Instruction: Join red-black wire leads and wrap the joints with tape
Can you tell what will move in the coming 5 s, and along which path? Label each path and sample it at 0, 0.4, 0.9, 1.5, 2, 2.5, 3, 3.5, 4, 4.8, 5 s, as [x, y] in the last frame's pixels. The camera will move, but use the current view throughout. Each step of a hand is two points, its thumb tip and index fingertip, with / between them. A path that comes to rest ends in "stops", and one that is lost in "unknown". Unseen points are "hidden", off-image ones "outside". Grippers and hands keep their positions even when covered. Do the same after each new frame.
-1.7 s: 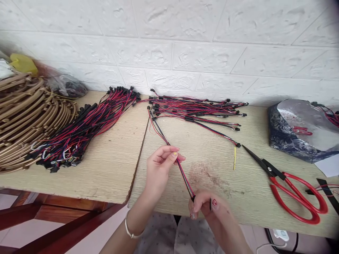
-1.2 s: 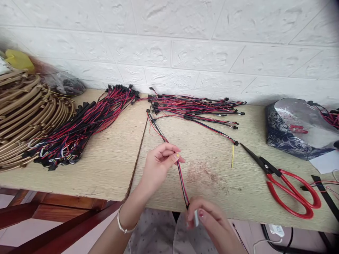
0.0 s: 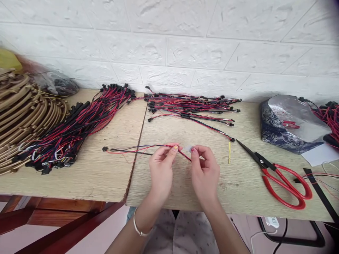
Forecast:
red-black wire lead with connectors: [171, 146] [171, 146] [171, 145] [173, 144] [175, 144] [175, 144] [175, 144] [175, 143] [175, 144] [177, 144] [181, 144]
small black tape piece with grey underside: [189, 150] [184, 151] [184, 152] [187, 154] [189, 157] [188, 157] [186, 157] [183, 156] [184, 154] [185, 155] [185, 159]
left hand: [178, 147]/[178, 148] [178, 146]/[178, 147] [176, 145]/[178, 149] [180, 145]/[181, 147] [182, 145]/[182, 147] [182, 145]/[183, 147] [183, 145]/[182, 147] [181, 145]/[181, 146] [181, 146]/[183, 148] [184, 147]/[185, 151] [188, 146]/[185, 154]
right hand: [193, 150]/[190, 152] [188, 151]/[185, 157] [187, 153]/[184, 162] [192, 149]/[184, 164] [185, 156]/[182, 162] [189, 154]/[180, 160] [186, 154]/[181, 163] [181, 160]/[177, 164] [186, 159]/[183, 156] [187, 159]/[186, 165] [186, 161]/[189, 168]

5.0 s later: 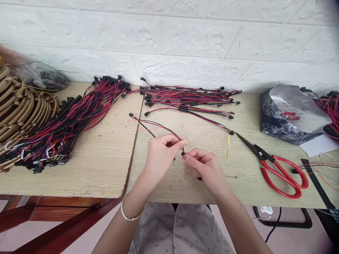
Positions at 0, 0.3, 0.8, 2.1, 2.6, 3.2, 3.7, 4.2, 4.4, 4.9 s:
red-black wire lead with connectors: [179, 138] [181, 141] [178, 127] [178, 105] [180, 107] [182, 107] [185, 110] [176, 109] [178, 110] [181, 109]
small black tape piece with grey underside: [183, 153] [186, 164] [181, 143] [181, 115] [183, 117] [186, 119] [183, 119] [180, 119] [182, 118] hidden
left hand: [186, 141]/[183, 149] [191, 143]/[181, 151] [186, 127]/[177, 139] [187, 105]/[177, 112] [186, 106]/[178, 113] [192, 106]/[180, 116] [187, 115]/[183, 123] [179, 108]/[174, 118] [182, 109]/[176, 119] [190, 111]/[182, 120]
right hand: [184, 155]/[187, 162] [185, 162]/[182, 166] [182, 146]/[181, 154] [182, 120]/[177, 126] [184, 123]/[182, 130] [187, 120]/[183, 133] [182, 124]/[185, 137] [181, 123]/[178, 129] [183, 123]/[180, 132] [187, 116]/[181, 127]

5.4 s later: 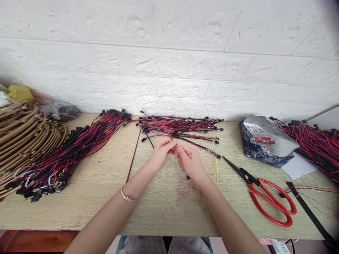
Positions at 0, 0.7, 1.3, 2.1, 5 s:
red-black wire lead with connectors: [172, 138] [162, 140] [170, 142] stops
black tape piece with grey underside: [249, 176] [247, 174] [246, 173] [248, 159] [202, 174]
left hand: [179, 138]/[176, 147] [156, 129]/[153, 140] [172, 136]/[170, 145] [190, 151]/[190, 153] [199, 177]/[206, 165]
right hand: [176, 145]/[176, 158] [242, 167]/[239, 160] [257, 179]/[255, 181] [252, 168]/[249, 171] unknown

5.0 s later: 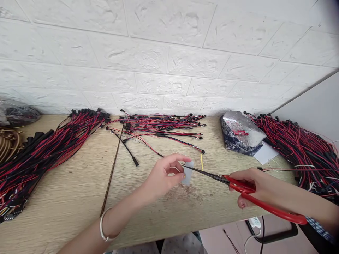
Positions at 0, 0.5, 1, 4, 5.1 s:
red-handled scissors: hidden [234, 184] [235, 184] hidden [275, 198]
black tape piece with grey underside: [187, 174] [188, 175] [188, 176] hidden [230, 164]
small grey tape square: hidden hidden hidden [219, 168] [226, 158]
left hand: [185, 177]/[191, 164] [185, 177]/[192, 164] [186, 178]/[192, 165] [215, 165]/[221, 169] [222, 161]/[223, 153]

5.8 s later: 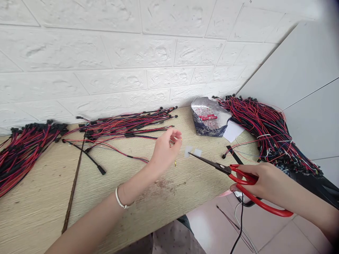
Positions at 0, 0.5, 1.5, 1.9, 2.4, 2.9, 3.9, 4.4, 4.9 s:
red-black wire lead with connectors: [112, 148] [112, 148] [112, 148] [112, 148] [112, 148] [112, 148] [112, 148] [112, 148] [123, 159]
red-handled scissors: [235, 174] [232, 175] [228, 174] [225, 170] [220, 166] [217, 167] [207, 173] stops
black tape piece with grey underside: [198, 152] [195, 155] [189, 144] [187, 139] [167, 140] [158, 148] [129, 185] [143, 164] [144, 175]
small grey tape square: [188, 152] [186, 154] [183, 158] [187, 151] [188, 148] [189, 147] [180, 152] stops
left hand: [180, 141]/[182, 138] [192, 148]/[193, 153] [192, 142]/[192, 147] [183, 135]/[185, 139] [164, 135]/[165, 138] [157, 144]/[158, 149] [126, 181]/[126, 183] [99, 169]/[107, 168] [117, 161]/[127, 156]
right hand: [231, 183]/[237, 181] [230, 183]/[234, 178] [225, 181]/[232, 181] [222, 177]/[228, 175] [219, 174]/[223, 170] [219, 173]/[221, 167] [128, 181]/[134, 185] [146, 162]/[147, 165] [142, 172]/[139, 167]

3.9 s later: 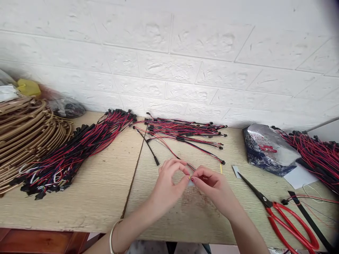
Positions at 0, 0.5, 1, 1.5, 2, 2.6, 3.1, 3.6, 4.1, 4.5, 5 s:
red-black wire lead with connectors: [165, 146] [165, 146] [173, 155] [177, 153] [177, 153] [178, 145] [174, 153] [180, 162] [172, 165] [173, 166] [169, 166]
black tape piece with grey underside: [191, 181] [196, 168] [199, 178] [230, 171] [240, 172] [217, 117] [177, 113] [177, 169] stops
left hand: [187, 177]/[189, 179] [166, 157]/[170, 159] [171, 155]/[177, 154] [159, 150]/[167, 151] [151, 155]/[154, 160] [157, 162]/[158, 164] [175, 173]/[172, 181] [173, 175]/[174, 182] [173, 174]/[173, 180] [173, 175]/[173, 181] [170, 173]/[171, 180]
right hand: [191, 178]/[193, 184] [201, 167]/[198, 170] [201, 175]/[192, 169] [230, 169]/[214, 169] [235, 153]/[220, 158] [223, 113]/[215, 129] [177, 112]/[180, 122] [182, 166]/[180, 170] [182, 174]/[179, 178] [182, 170]/[180, 176] [182, 169]/[178, 171]

